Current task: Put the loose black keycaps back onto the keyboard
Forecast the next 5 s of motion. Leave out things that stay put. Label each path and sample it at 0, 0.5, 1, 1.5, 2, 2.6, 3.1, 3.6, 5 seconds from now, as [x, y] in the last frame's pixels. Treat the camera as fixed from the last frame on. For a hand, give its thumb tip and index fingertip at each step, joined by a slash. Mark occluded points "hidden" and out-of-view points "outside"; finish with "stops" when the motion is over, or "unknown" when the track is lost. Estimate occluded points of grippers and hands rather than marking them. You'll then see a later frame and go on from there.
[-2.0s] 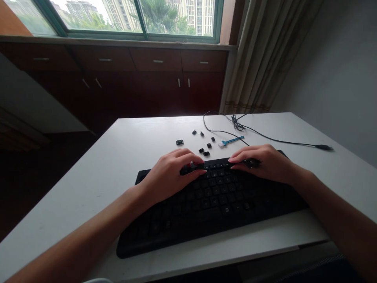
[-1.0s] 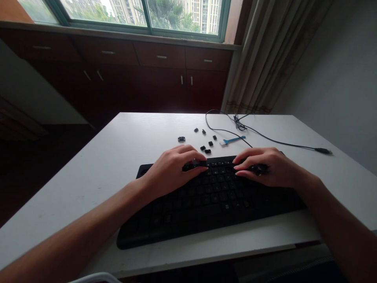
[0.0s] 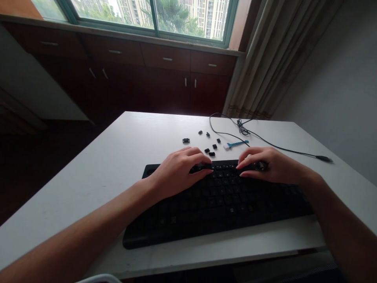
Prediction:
black-handled screwdriver: [259, 166] [260, 169] [262, 167] [261, 154] [291, 140] [262, 166] [259, 167] stops
right hand: [246, 177]/[238, 170] [246, 178]/[237, 172] [247, 175]/[240, 169] [256, 141]/[273, 170] [258, 134]/[272, 157] [246, 178]/[237, 171] stops

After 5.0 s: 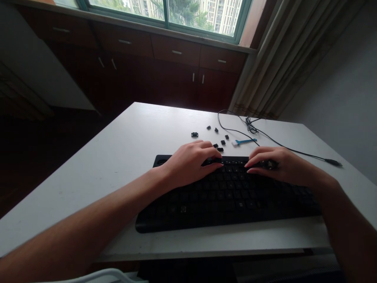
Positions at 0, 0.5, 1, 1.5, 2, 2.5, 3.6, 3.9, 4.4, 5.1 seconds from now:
black-handled screwdriver: [270, 165] [269, 162] [273, 161] [274, 165] [273, 164] [273, 165] [298, 136] [295, 147] [285, 147] [246, 165]
black keycap: [246, 168] [246, 163] [249, 164] [248, 167] [247, 167] [247, 168] hidden hidden hidden [223, 157]
right hand: [254, 174]/[248, 169] [253, 169]/[245, 162] [258, 172]/[249, 165] [257, 174]/[248, 168] [257, 174]/[248, 169] [256, 175]/[250, 172] [273, 127]/[298, 154] [259, 141]/[280, 167] [259, 138]/[277, 165] [232, 162]/[228, 153]

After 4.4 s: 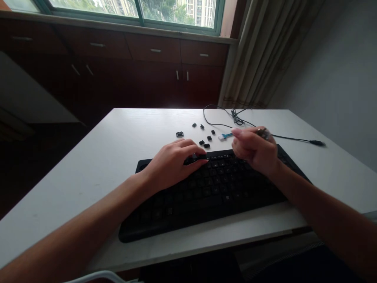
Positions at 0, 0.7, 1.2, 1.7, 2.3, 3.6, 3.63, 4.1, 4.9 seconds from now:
black-handled screwdriver: [262, 134] [230, 157] [232, 158] [243, 141] [244, 144] [253, 161] [254, 161] [251, 164] [252, 160]
black keycap: hidden [207, 153] [206, 153] [219, 141] [220, 144] [232, 159] [232, 159] [228, 162] [228, 161]
right hand: [236, 130]/[257, 154] [216, 156]/[211, 148] [214, 160]/[208, 150] [221, 149]/[215, 141] [224, 152]/[216, 141] [239, 165]/[232, 163] stops

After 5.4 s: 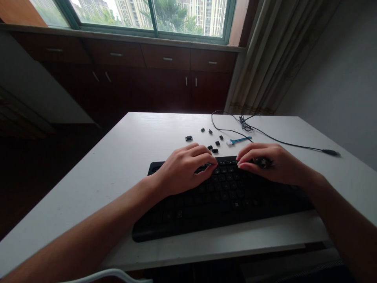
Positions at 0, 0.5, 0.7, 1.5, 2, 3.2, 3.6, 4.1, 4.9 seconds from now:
black-handled screwdriver: [263, 163] [326, 129] [263, 143] [238, 135] [229, 143] [234, 140] stops
black keycap: [221, 138] [221, 138] [221, 138] [221, 138] [217, 144] [207, 145] stops
left hand: [214, 166]/[217, 166] [212, 163]/[215, 161] [212, 162]/[215, 161] [202, 150]/[203, 147] [188, 142]/[188, 139] [208, 150]/[211, 143] stops
right hand: [247, 169]/[246, 169] [265, 126]/[285, 160] [239, 132]/[260, 161] [231, 137]/[224, 133] [225, 144]/[221, 144] [214, 143]/[209, 142] [214, 142]/[209, 143] [214, 143]/[209, 143] [214, 146]/[210, 143]

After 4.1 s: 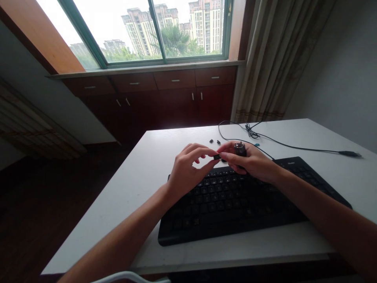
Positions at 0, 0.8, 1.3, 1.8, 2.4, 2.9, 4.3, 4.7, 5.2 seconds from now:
black-handled screwdriver: [240, 150] [240, 151] [256, 137] [284, 141] [275, 154] [274, 153] [279, 155] stops
black keycap: [217, 157] [217, 157] [234, 145] [265, 147] [264, 158] [261, 159] [263, 162] stops
left hand: [218, 162]/[218, 155] [218, 161]/[217, 155] [217, 162]/[218, 154] [220, 170]/[223, 165] [244, 209]/[251, 179] [247, 207]/[251, 179] [216, 162]/[215, 165] stops
right hand: [222, 155]/[218, 155] [222, 158]/[218, 155] [237, 144]/[231, 142] [267, 151]/[261, 147] [266, 161]/[257, 159] [264, 162]/[257, 158] [267, 166]/[259, 162] stops

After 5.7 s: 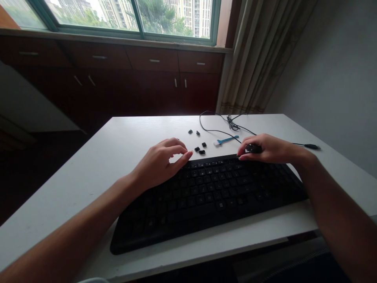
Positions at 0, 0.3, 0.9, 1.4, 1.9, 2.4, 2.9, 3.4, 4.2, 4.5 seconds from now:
black-handled screwdriver: [253, 149] [254, 148] [254, 150] [253, 151] [254, 148] [254, 148] [253, 149] [281, 127] [262, 138] [259, 137]
left hand: [191, 156]/[189, 159] [191, 157]/[189, 160] [191, 158]/[189, 160] [192, 157]/[191, 158] [239, 161]/[239, 157] [237, 157]/[237, 159] [238, 157]/[237, 160] [237, 150]/[235, 152] [218, 125]/[218, 124] [190, 143]/[193, 140]
right hand: [243, 161]/[239, 157] [244, 160]/[240, 157] [244, 162]/[241, 158] [245, 162]/[241, 158] [244, 160]/[241, 156] [244, 161]/[239, 157] [243, 160]/[240, 158] [256, 124]/[269, 143] [239, 131]/[252, 154] [237, 131]/[249, 153]

